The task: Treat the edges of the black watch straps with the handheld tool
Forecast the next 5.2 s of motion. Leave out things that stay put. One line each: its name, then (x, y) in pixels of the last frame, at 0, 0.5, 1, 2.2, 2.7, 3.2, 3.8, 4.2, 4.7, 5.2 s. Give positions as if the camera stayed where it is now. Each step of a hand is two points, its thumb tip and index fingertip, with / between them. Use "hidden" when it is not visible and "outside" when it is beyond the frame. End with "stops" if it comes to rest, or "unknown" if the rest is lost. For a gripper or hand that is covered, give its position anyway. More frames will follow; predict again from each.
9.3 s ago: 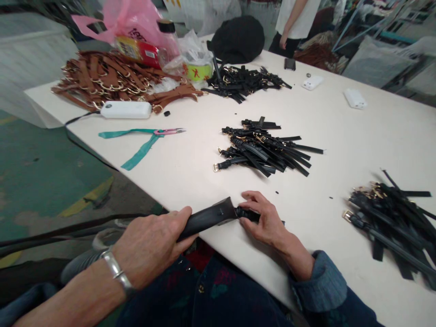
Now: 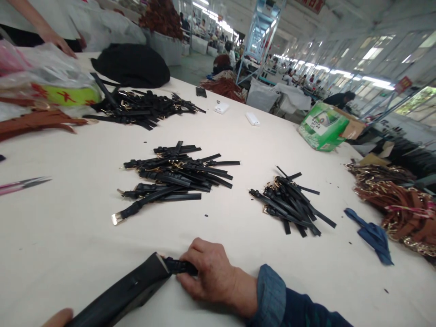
black handheld electric trimmer: hidden hidden (136, 277) (115, 318) (118, 310) (129, 283) (76, 324) outside outside (120, 303)
black strap with gold buckle: (184, 267) (186, 270) (192, 266) (188, 270) (189, 270) (190, 267) (181, 275) (176, 276) (181, 274) (187, 270)
right hand: (184, 281)/(183, 269) (183, 282)/(180, 270) (186, 276)/(183, 270) (183, 279)/(178, 271) (183, 279)/(182, 247) (184, 277)/(182, 249) (181, 281)/(172, 281) (164, 289)/(160, 269) (175, 283)/(167, 270) (181, 278)/(176, 268)

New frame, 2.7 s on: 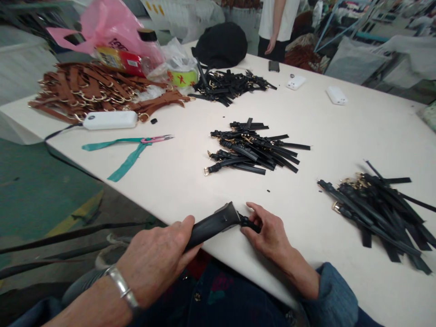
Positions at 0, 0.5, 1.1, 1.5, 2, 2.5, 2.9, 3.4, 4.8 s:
black handheld electric trimmer: (212, 225) (217, 213) (193, 221) (195, 227) (196, 228) (214, 222) (213, 223) (201, 217) (216, 222)
left hand: (200, 242)/(191, 235) (206, 227)/(193, 222) (181, 237)/(170, 232) (182, 243)/(170, 242) (178, 243)/(171, 241) (199, 232)/(193, 228) (193, 233)/(189, 230) (186, 230)/(179, 224) (191, 230)/(195, 223)
right hand: (247, 229)/(248, 205) (247, 228)/(247, 207) (247, 229)/(241, 225) (235, 228)/(233, 213) (243, 228)/(238, 217) (247, 227)/(244, 218) (246, 228)/(245, 223) (245, 228)/(245, 223) (246, 229)/(247, 228)

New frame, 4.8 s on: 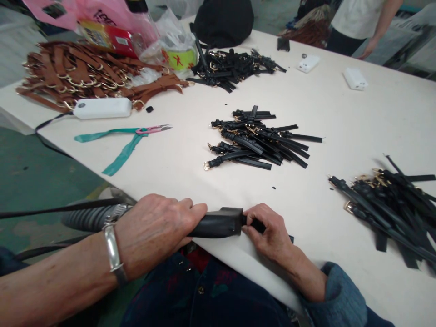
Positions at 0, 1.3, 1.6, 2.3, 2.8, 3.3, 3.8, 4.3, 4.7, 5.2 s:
black handheld electric trimmer: (215, 224) (188, 245) (192, 243) (201, 241) (208, 240) (226, 240) (230, 238) (230, 241) (231, 242) (226, 240)
black strap with gold buckle: (258, 224) (253, 228) (252, 229) (250, 233) (253, 232) (259, 232) stops
left hand: (188, 234)/(193, 225) (161, 259)/(166, 250) unknown
right hand: (249, 229)/(250, 229) (242, 234)/(244, 238) (238, 237)/(238, 234) (237, 243)/(233, 230) (252, 240)/(245, 232) (255, 241)/(247, 231) stops

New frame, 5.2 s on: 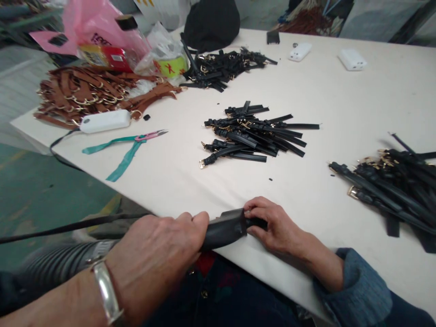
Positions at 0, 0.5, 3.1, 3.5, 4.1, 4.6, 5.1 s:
black handheld electric trimmer: (219, 232) (188, 233) hidden hidden (196, 221) (216, 212) (207, 216)
black strap with gold buckle: (258, 223) (250, 223) (242, 161) stops
black strap with gold buckle: hidden hidden (231, 205) (247, 217) (252, 214) (259, 214) (257, 213)
left hand: (195, 239)/(195, 237) (163, 245)/(167, 243) unknown
right hand: (252, 230)/(243, 222) (250, 232)/(242, 222) (231, 207)/(222, 200) (239, 220)/(232, 208) (251, 221)/(245, 210) (251, 219)/(247, 209) (252, 217)/(249, 212)

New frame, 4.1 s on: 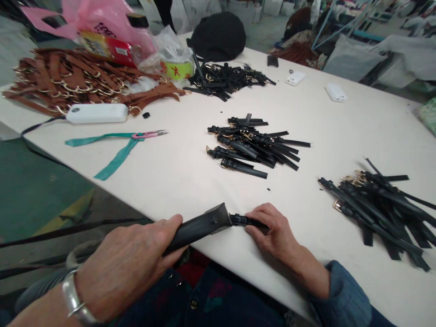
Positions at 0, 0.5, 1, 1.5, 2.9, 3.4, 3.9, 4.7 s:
black handheld electric trimmer: (200, 227) (221, 218) (211, 223) (220, 216) (223, 218) (217, 217) (211, 216) (198, 219)
black strap with gold buckle: (253, 223) (259, 223) (258, 222) (258, 222) (258, 226) (256, 225) (253, 224) (243, 220)
left hand: (185, 242)/(176, 240) (206, 234)/(195, 229) (194, 236)/(185, 231) (211, 229)/(200, 221) (202, 234)/(202, 217) unknown
right hand: (252, 229)/(247, 218) (252, 228)/(249, 217) (253, 226)/(250, 220) (253, 226)/(250, 220) (252, 228)/(254, 225) unknown

